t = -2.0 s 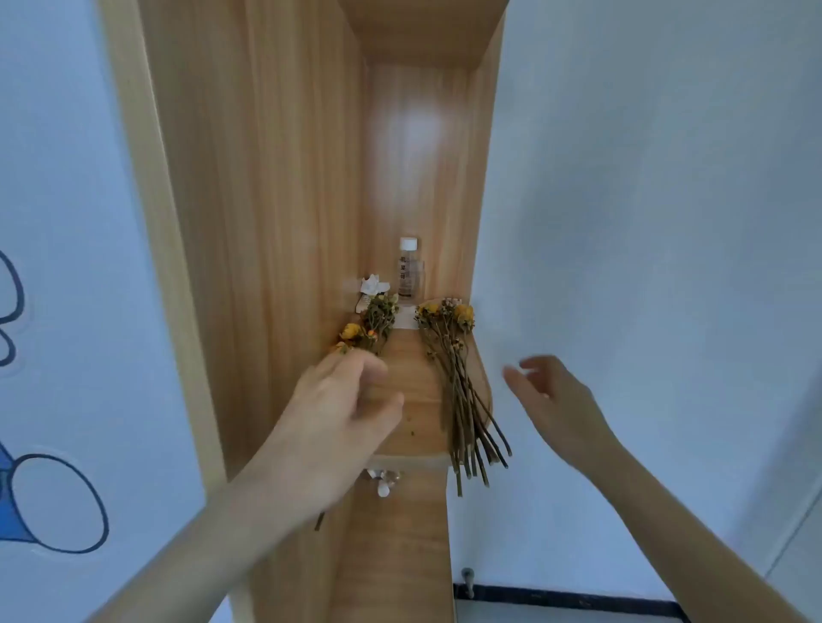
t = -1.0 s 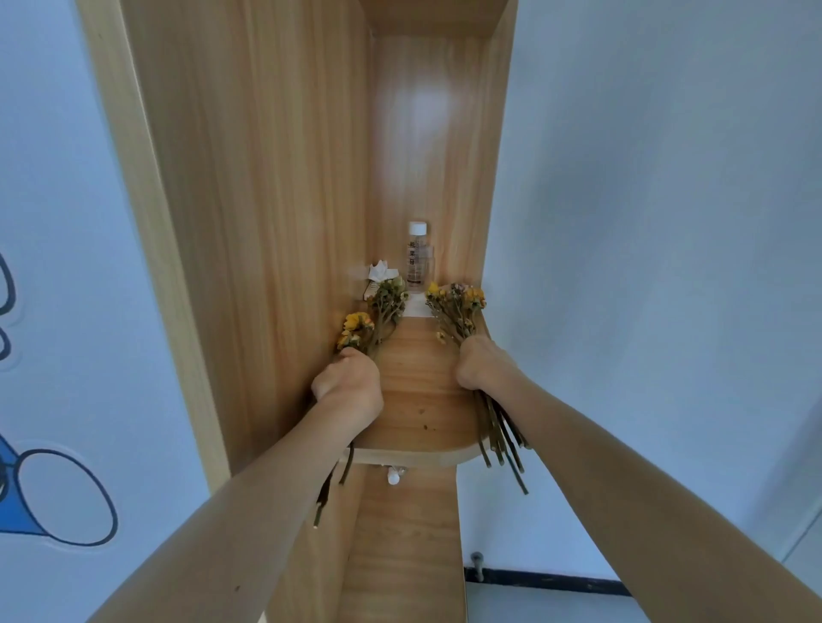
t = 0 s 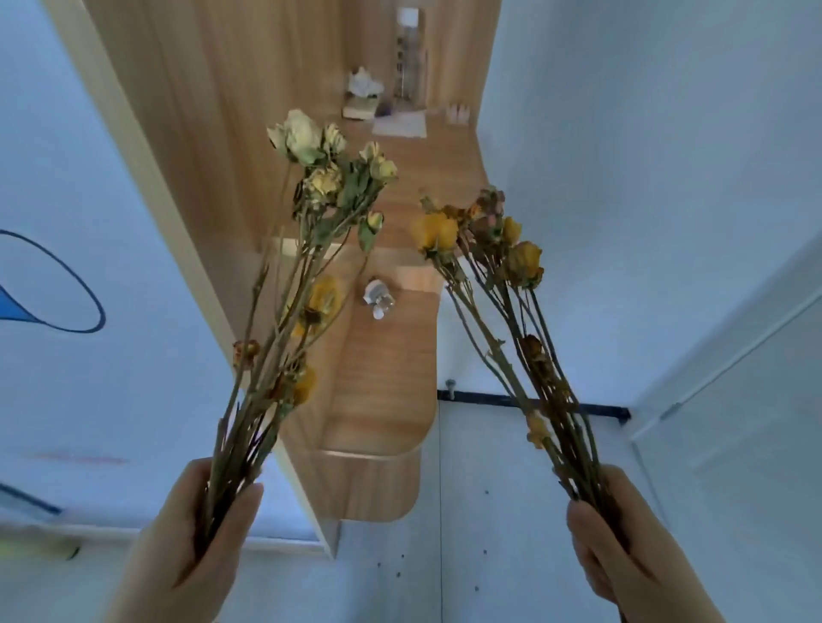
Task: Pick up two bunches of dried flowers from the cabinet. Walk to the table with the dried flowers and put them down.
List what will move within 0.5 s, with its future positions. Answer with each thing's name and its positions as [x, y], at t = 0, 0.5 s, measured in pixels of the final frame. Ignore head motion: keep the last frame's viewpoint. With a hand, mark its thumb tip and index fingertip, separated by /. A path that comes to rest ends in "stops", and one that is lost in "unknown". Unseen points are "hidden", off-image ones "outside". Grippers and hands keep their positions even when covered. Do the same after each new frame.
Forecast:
bunch of cream and yellow dried flowers: [276, 360] [301, 553]
bunch of orange dried flowers: [539, 379] [501, 561]
left hand: [262, 497]/[263, 484] outside
right hand: [569, 511]/[552, 491] outside

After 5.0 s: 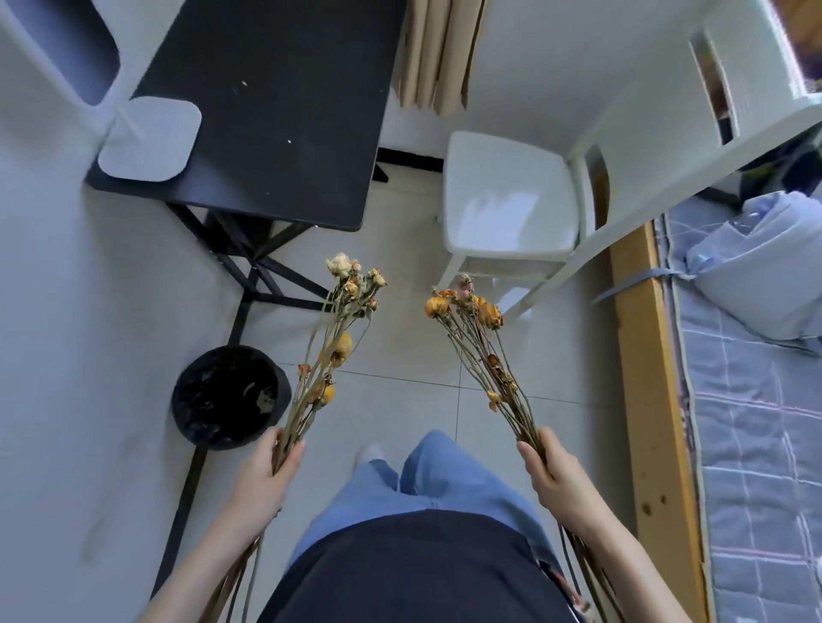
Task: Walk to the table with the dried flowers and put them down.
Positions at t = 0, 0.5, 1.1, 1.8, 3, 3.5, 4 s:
bunch of cream and yellow dried flowers: [308, 392] [368, 246] [362, 133] [283, 59] outside [295, 4] [301, 4]
bunch of orange dried flowers: [511, 405] [527, 244] [513, 127] [412, 3] outside outside outside
left hand: [306, 442]/[300, 443] [377, 276]/[373, 283] [380, 145]/[378, 156] [303, 57]/[301, 65] outside outside/[304, 12] outside
right hand: [517, 444]/[533, 462] [540, 266]/[551, 276] [528, 134]/[540, 142] [427, 10]/[439, 3] outside outside outside

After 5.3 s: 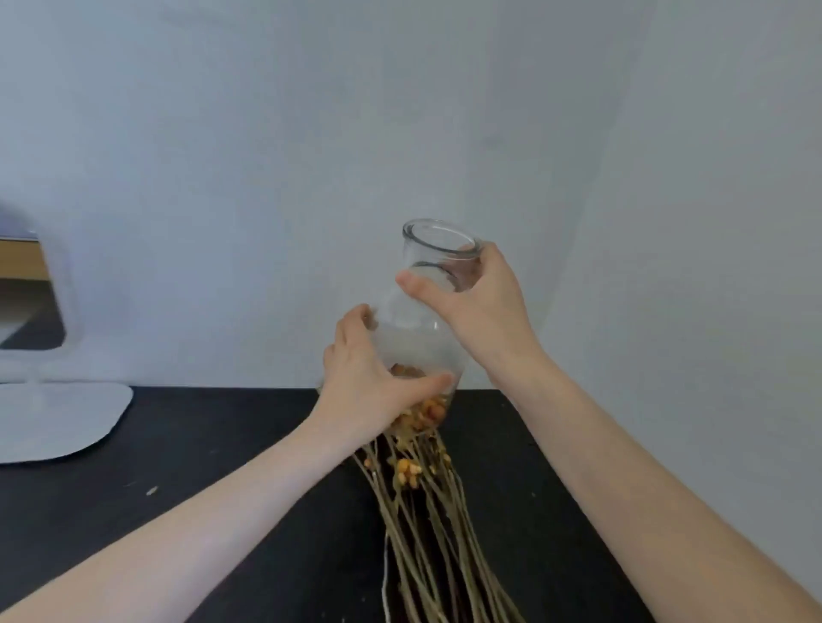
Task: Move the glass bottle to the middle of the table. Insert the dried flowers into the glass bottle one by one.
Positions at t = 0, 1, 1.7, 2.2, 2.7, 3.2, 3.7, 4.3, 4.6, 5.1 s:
glass bottle with dried petals: [420, 334] [192, 528] [197, 523] stops
long-stemmed dried orange rose: hidden hidden hidden hidden [447, 509] [479, 498] [482, 504] [502, 506] [504, 509] [535, 521]
left hand: [453, 376]/[376, 303] [221, 595]/[168, 486] outside [375, 497]/[361, 507] [392, 483]/[368, 496] [373, 471]/[370, 503] [376, 485]/[358, 502] [375, 474]/[362, 493] [373, 469]/[362, 478] [463, 485]/[440, 506]
right hand: [395, 273]/[440, 246] [123, 473]/[207, 404] [378, 426]/[386, 405] [427, 494]/[434, 478] [427, 495]/[431, 493] [446, 462]/[450, 465] [451, 470]/[453, 475] [465, 473]/[467, 481] [465, 471]/[468, 484] [495, 476]/[498, 496]

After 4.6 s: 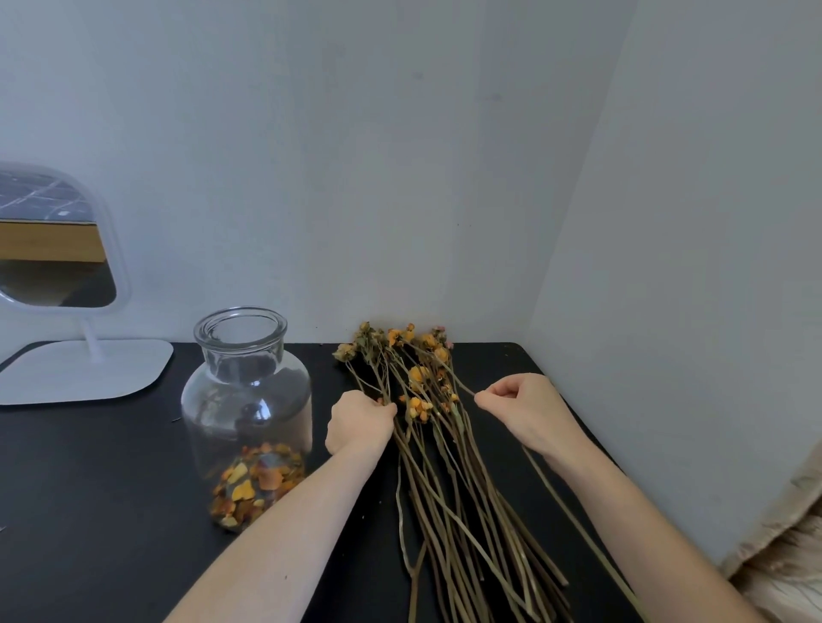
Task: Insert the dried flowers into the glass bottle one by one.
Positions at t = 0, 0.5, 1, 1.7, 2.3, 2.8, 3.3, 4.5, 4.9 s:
glass bottle with dried petals: [249, 424] [249, 424] [249, 424] [249, 424] [249, 424] [249, 429] [262, 422] [268, 416] [265, 415]
short dried red rosebud stem: hidden hidden [454, 412] [264, 113] [225, 254] [267, 329] stops
long-stemmed dried orange rose: [503, 421] [530, 430] [553, 421] [479, 178] [363, 37] [367, 35] [329, 173] [329, 264] [314, 288]
left hand: [391, 400]/[382, 409] [470, 411]/[450, 429] [453, 388]/[454, 410] [227, 15]/[256, 54] [205, 200]/[216, 215] [251, 386]/[255, 330] [287, 368]/[255, 330] [297, 359]/[251, 329] [316, 498]/[317, 435]
right hand: [470, 393]/[473, 402] [496, 396]/[499, 412] [521, 380]/[525, 397] [477, 120]/[460, 136] [372, 27]/[358, 32] [373, 38]/[354, 45] [321, 178]/[312, 184] [321, 251]/[322, 255] [419, 336]/[418, 333]

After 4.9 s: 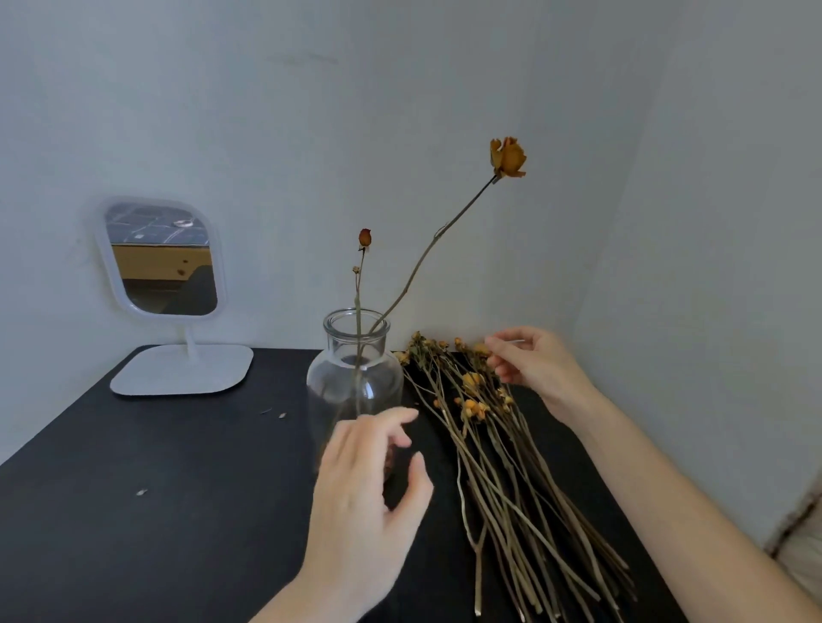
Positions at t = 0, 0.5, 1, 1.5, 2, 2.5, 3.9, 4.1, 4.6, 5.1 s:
dried sprig with pink buds: hidden hidden [547, 436] [552, 445] [536, 414] [556, 398] [263, 62] [303, 158] [402, 272] [402, 272]
dried tan-yellow rose: hidden hidden [537, 429] [543, 441] [545, 444] [583, 404] [521, 263] [515, 264] [516, 235] [506, 202]
left hand: [423, 464]/[422, 414] [485, 408]/[476, 411] [449, 414]/[445, 437] [457, 408]/[445, 407] [537, 411]/[533, 419] [553, 378]/[569, 393] [261, 76]/[283, 89] [302, 163]/[322, 177] [349, 298]/[336, 290] [393, 364]/[370, 324]
right hand: [485, 342]/[483, 339] [522, 425]/[530, 429] [534, 420]/[539, 435] [535, 428]/[537, 445] [534, 418]/[529, 432] [585, 369]/[573, 374] [530, 225]/[517, 236] [520, 230]/[509, 239] [519, 213]/[506, 223] [503, 190]/[489, 201]

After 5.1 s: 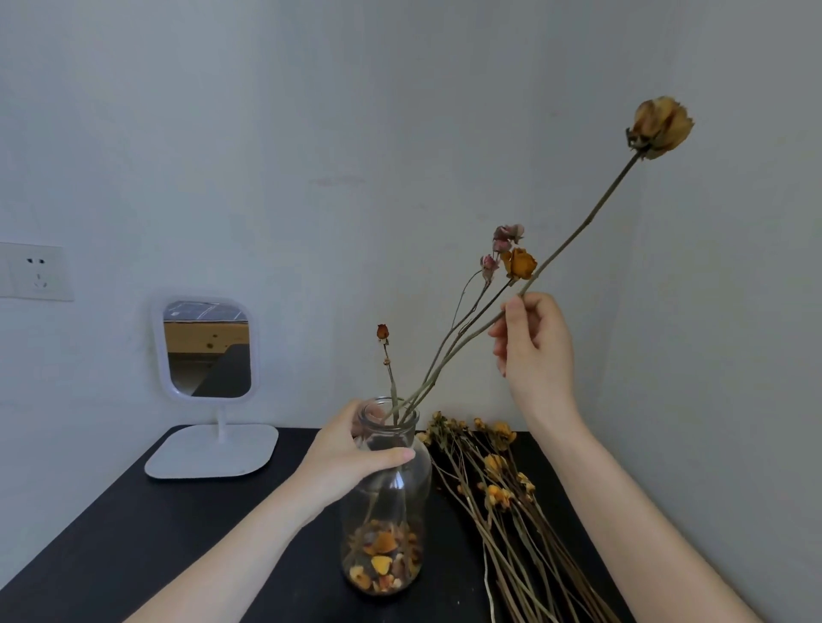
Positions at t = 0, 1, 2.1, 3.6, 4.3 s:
dried tan-yellow rose: [514, 302] [437, 395] [424, 408] stops
left hand: [415, 453]/[393, 412] [427, 455]/[400, 415] [517, 549]/[509, 548] [481, 494]/[473, 516] [491, 504]/[483, 518]
right hand: [510, 297]/[498, 307] [443, 366]/[442, 370] [536, 484]/[534, 485] [549, 497]/[553, 503] [548, 493]/[552, 497]

